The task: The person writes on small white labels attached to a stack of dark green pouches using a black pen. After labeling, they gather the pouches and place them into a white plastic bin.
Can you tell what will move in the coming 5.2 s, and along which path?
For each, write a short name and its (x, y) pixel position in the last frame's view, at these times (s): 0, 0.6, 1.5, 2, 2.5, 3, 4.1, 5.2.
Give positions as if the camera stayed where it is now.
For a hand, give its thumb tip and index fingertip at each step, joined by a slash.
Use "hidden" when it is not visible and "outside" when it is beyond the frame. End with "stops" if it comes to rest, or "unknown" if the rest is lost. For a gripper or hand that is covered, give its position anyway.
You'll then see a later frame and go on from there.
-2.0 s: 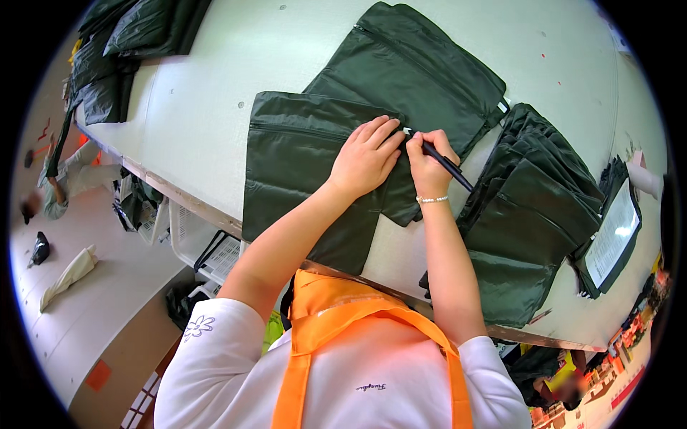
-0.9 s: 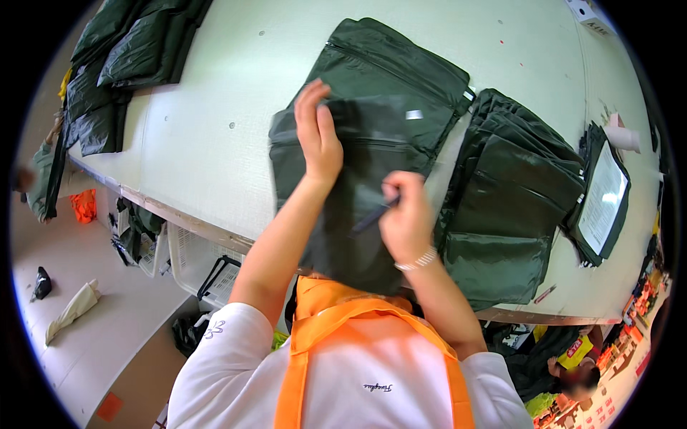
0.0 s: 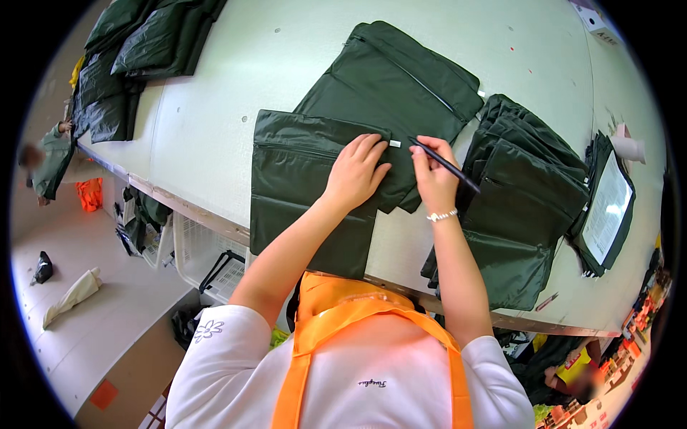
black pen: (443, 163) (428, 169) (363, 213) (570, 256) (453, 173) (420, 159) (364, 202) (437, 165)
dark green pouch: (316, 193) (315, 190) (316, 194) (369, 111) (394, 105) (394, 105) (394, 105) hidden
dark green pouch: (515, 220) (515, 220) (515, 220) (517, 219) (311, 189) (313, 192) (317, 185) hidden
left hand: (388, 167)/(385, 144) (389, 164)/(390, 146) (359, 142)/(361, 122) (438, 134)/(447, 105) (375, 167)/(367, 144) (378, 160)/(381, 141) (339, 133)/(337, 112) (391, 163)/(395, 145)
right hand: (415, 147)/(418, 139) (401, 147)/(407, 152) (367, 195)/(365, 188) (574, 244)/(583, 239) (422, 153)/(425, 150) (392, 139)/(398, 146) (367, 200)/(363, 188) (410, 146)/(414, 147)

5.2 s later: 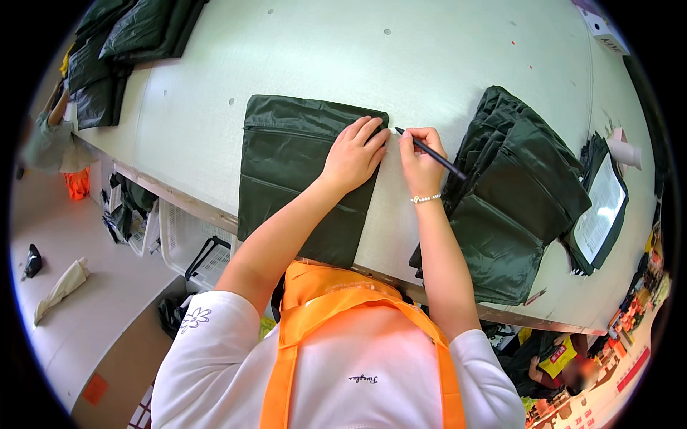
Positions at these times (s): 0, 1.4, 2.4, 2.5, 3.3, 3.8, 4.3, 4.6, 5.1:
black pen: (432, 153) (423, 159) (423, 158) (423, 158) (466, 186) (498, 354) (503, 363) (532, 294) (625, 174)
black pen cap: hidden hidden hidden hidden (413, 206) (426, 318) (471, 345) hidden hidden
right hand: (404, 133)/(408, 134) (397, 136)/(405, 144) (398, 135)/(405, 143) (398, 135)/(405, 144) (461, 157)/(473, 157) (518, 342)/(488, 337) (506, 357)/(491, 358) (556, 295)/(550, 291) (627, 185)/(625, 183)

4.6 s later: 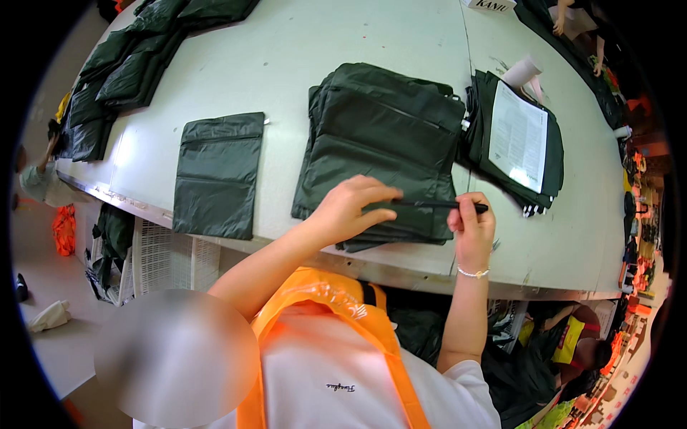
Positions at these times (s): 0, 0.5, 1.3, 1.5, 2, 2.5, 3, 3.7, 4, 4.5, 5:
black pen: (432, 204) (546, 105) hidden hidden hidden hidden hidden hidden hidden hidden hidden
dark green pouch: (218, 175) (218, 175) (210, 176) (223, 173) (381, 164) hidden hidden hidden hidden hidden hidden
stack of dark green pouches: (381, 150) (381, 150) (381, 150) (381, 150) (384, 152) (344, 156) (199, 168) (126, 155) (125, 157) (121, 150) (118, 150)
left hand: (388, 214)/(392, 187) (291, 171)/(291, 169) (249, 181)/(234, 172) (256, 148)/(254, 152) (400, 142)/(385, 114) (307, 140)/(288, 139) (179, 156)/(174, 148) (112, 176)/(98, 180) (115, 189)/(113, 196) (116, 181)/(114, 183) (162, 164)/(147, 141)
right hand: (468, 197)/(461, 199) (551, 111)/(551, 113) (463, 212)/(463, 206) (443, 189)/(448, 181) (438, 172)/(447, 167) (389, 168)/(397, 168) (211, 197)/(218, 198) (166, 154)/(178, 153) (140, 159)/(162, 149) (123, 162)/(154, 157) (320, 255)/(320, 247)

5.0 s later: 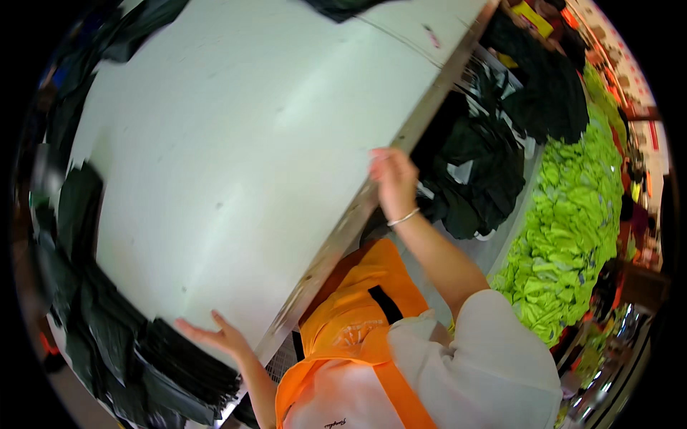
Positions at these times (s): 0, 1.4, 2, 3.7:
dark green garment: hidden (476, 152) (560, 91) (510, 272)
left hand: (212, 313)/(181, 320) (411, 142)/(406, 106) (498, 126)/(481, 92) (538, 295)/(532, 270)
right hand: (377, 161)/(368, 160) (489, 172)/(484, 165) (620, 121)/(617, 101) (479, 230)/(439, 203)

